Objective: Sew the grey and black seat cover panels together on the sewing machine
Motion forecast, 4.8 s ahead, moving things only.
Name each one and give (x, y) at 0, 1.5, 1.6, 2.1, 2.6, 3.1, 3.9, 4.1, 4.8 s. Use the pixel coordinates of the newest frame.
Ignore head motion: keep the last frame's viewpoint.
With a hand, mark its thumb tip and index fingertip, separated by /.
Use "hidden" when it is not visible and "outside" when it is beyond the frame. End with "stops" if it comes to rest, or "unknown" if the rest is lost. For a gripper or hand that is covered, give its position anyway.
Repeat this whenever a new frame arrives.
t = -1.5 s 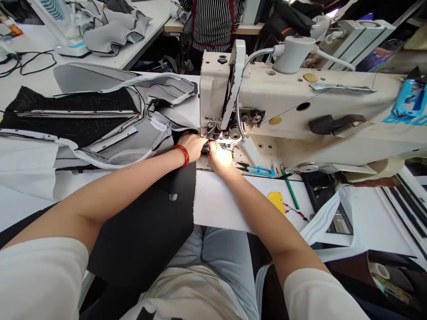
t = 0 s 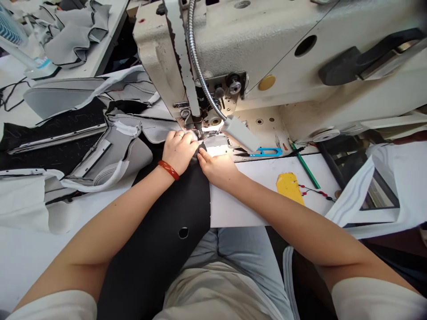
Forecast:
grey and black seat cover: (80, 138) (85, 159) (87, 159) (100, 157) (82, 160) (55, 172) (85, 174) (93, 169) (98, 157)
black fabric panel: (163, 231) (152, 249) (150, 248) (165, 236) (161, 235) (143, 244) (174, 247) (175, 241) (185, 226)
left hand: (196, 145)/(197, 146) (191, 166)/(195, 156) (194, 165)/(198, 157) (198, 154)/(199, 152) (200, 150)/(203, 148) (168, 164)/(181, 161) (194, 172)/(194, 154) (195, 169)/(200, 158) (195, 157)/(201, 145)
right hand: (209, 162)/(198, 154) (188, 236)/(172, 205) (181, 229)/(172, 199) (179, 198)/(182, 186) (182, 183)/(177, 174) (139, 214)/(123, 206) (185, 238)/(178, 207) (178, 233)/(175, 206) (186, 200)/(179, 191)

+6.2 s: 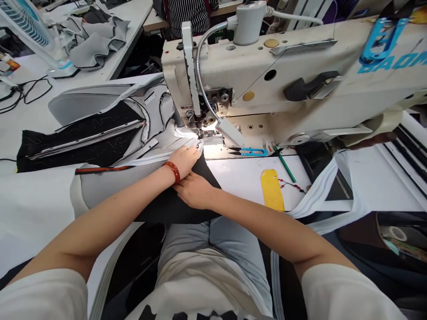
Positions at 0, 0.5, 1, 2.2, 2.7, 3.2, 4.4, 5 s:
grey and black seat cover: (103, 144) (108, 146) (109, 146) (112, 140) (112, 138) (106, 143) (116, 163) (118, 160)
black fabric panel: (179, 203) (180, 205) (180, 203) (186, 201) (173, 193) (179, 192) (185, 186) (181, 193)
left hand: (187, 160)/(197, 155) (189, 164)/(200, 147) (189, 160)/(200, 146) (190, 157)/(196, 152) (196, 147)/(197, 148) (197, 144)/(198, 145) (196, 160)/(198, 158) (194, 155)/(197, 156)
right hand: (178, 192)/(173, 184) (180, 206)/(173, 191) (180, 205)/(172, 188) (166, 183)/(164, 175) unknown

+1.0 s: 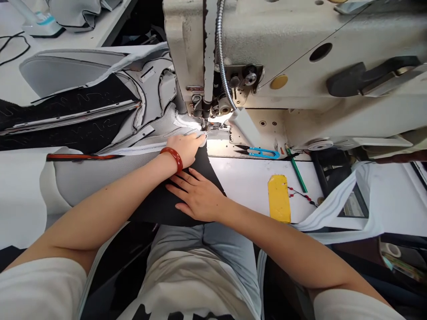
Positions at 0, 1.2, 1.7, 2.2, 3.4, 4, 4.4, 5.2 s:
grey and black seat cover: (90, 129) (95, 121) (94, 119) (88, 125) (100, 150) (102, 146) (106, 147) (90, 150)
black fabric panel: (175, 203) (182, 200) (167, 189) (175, 188) (182, 182) (176, 189) (184, 186) (188, 186)
left hand: (189, 153)/(203, 138) (190, 150)/(197, 145) (198, 139)/(199, 140) (199, 136)/(200, 137) (197, 155)/(199, 152) (195, 149)/(198, 150) (195, 148)/(198, 145) (203, 156)/(202, 151)
right hand: (174, 205)/(167, 185) (160, 177)/(158, 168) unknown

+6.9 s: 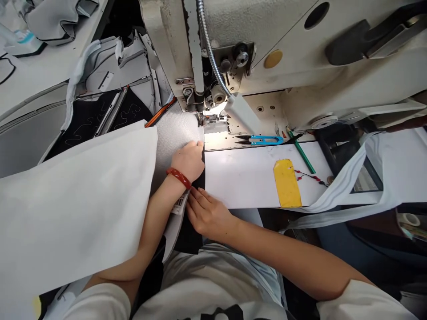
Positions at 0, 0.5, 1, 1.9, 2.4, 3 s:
grey and black seat cover: (103, 151) (99, 147) (99, 145) (105, 119) (107, 112) (101, 105)
black fabric panel: (190, 227) (183, 222) (182, 209) (184, 191) (183, 175) (176, 157)
left hand: (198, 155)/(201, 145) (197, 151)/(202, 152) (199, 162)/(202, 157) (195, 139)/(204, 138) (195, 139)/(201, 141) (193, 119)/(196, 121)
right hand: (189, 211)/(183, 199) (190, 206)/(187, 201) (195, 200)/(192, 201) (196, 162)/(194, 166) (194, 158)/(188, 155) (190, 147)/(186, 134)

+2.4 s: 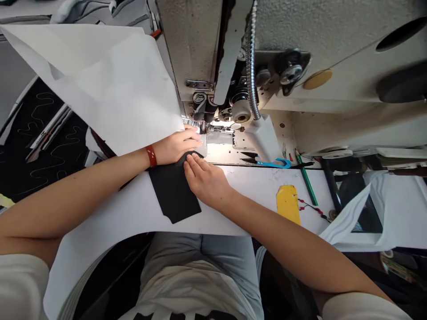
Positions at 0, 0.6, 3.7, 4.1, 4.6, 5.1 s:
grey and black seat cover: (83, 102) (77, 90) outside outside (19, 257) (58, 235)
black fabric panel: (175, 188) (170, 165) (83, 98) (75, 103) (108, 119) (169, 211)
left hand: (194, 148)/(200, 150) (194, 124)/(197, 126) (19, 163)/(15, 152) (98, 162)/(122, 146) (128, 186)/(131, 161) (153, 170)/(159, 140)
right hand: (190, 171)/(184, 165) (186, 156)/(183, 140) (58, 317)/(73, 285) (78, 287)/(94, 286) (140, 250)/(135, 245) (148, 273)/(135, 257)

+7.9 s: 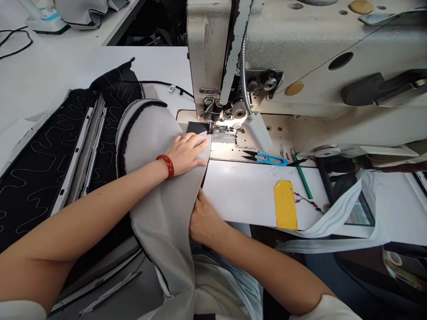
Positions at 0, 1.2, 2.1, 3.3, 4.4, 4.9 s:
grey and black seat cover: (117, 196) (126, 178) (130, 164) (113, 176) (75, 181) (94, 171)
black fabric panel: (203, 180) (205, 177) hidden (158, 273) outside (94, 308)
left hand: (204, 162)/(209, 144) (206, 154)/(207, 146) (205, 149)/(204, 146) (4, 114)/outside (184, 212)/(182, 178) (182, 196)/(191, 182)
right hand: (180, 214)/(178, 212) (191, 202)/(194, 208) (200, 185)/(205, 195) (171, 228)/(174, 231) outside/(89, 286) (118, 294)/(116, 287)

